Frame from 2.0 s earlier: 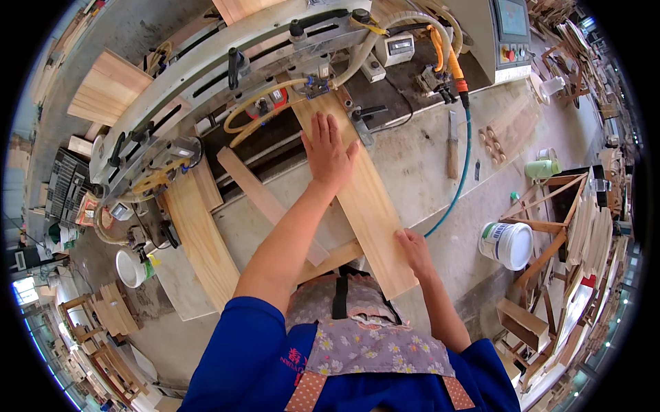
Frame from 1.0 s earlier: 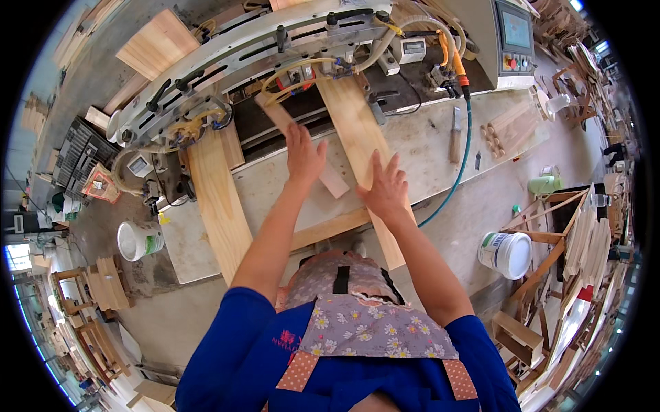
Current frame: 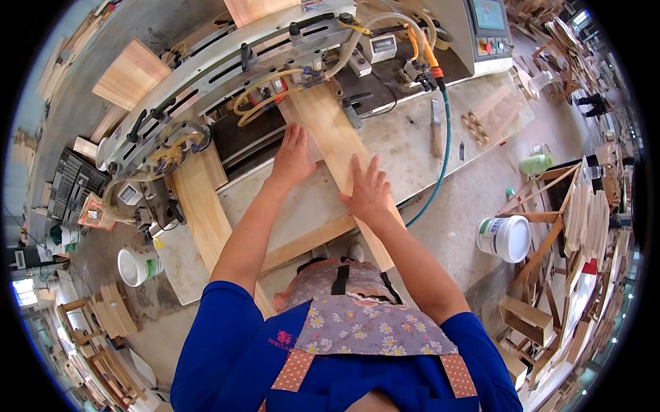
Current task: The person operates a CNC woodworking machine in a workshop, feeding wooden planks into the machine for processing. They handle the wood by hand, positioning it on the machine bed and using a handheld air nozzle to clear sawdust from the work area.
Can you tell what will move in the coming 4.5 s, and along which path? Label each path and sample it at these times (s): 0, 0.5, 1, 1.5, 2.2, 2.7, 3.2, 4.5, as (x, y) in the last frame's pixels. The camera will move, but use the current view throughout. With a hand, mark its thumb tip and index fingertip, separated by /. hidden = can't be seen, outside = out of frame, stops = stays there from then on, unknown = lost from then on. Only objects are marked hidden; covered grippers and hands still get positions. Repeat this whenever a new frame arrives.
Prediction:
wide pale wooden plank: (338, 149) (335, 149) (344, 142) (353, 170) stops
left hand: (312, 164)/(300, 128) (307, 169)/(298, 158) (337, 154)/(340, 157) (327, 159)/(323, 158) (327, 160)/(328, 163) (316, 170)/(315, 178) (306, 219)/(288, 208) (315, 207)/(296, 194)
right hand: (343, 195)/(358, 156) (330, 198)/(346, 156) (337, 197)/(357, 157) (430, 110)/(421, 111) (420, 87)/(418, 89) (416, 101)/(404, 101) (482, 46)/(489, 53) (400, 158)/(402, 140)

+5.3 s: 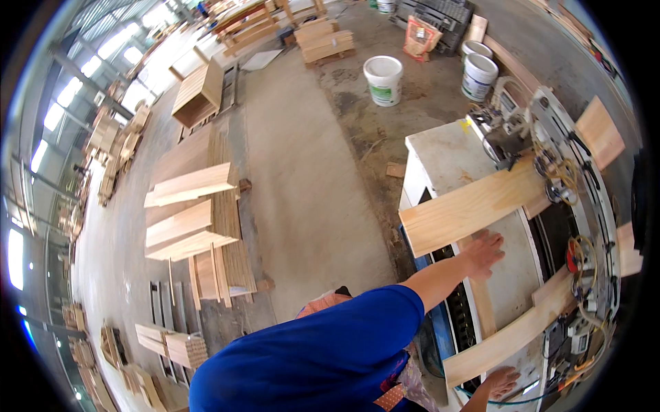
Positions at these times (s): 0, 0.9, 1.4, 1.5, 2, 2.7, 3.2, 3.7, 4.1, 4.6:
left hand: (488, 273)/(502, 253) (479, 271)/(491, 252) (478, 264)/(492, 249) (478, 263)/(492, 248) stops

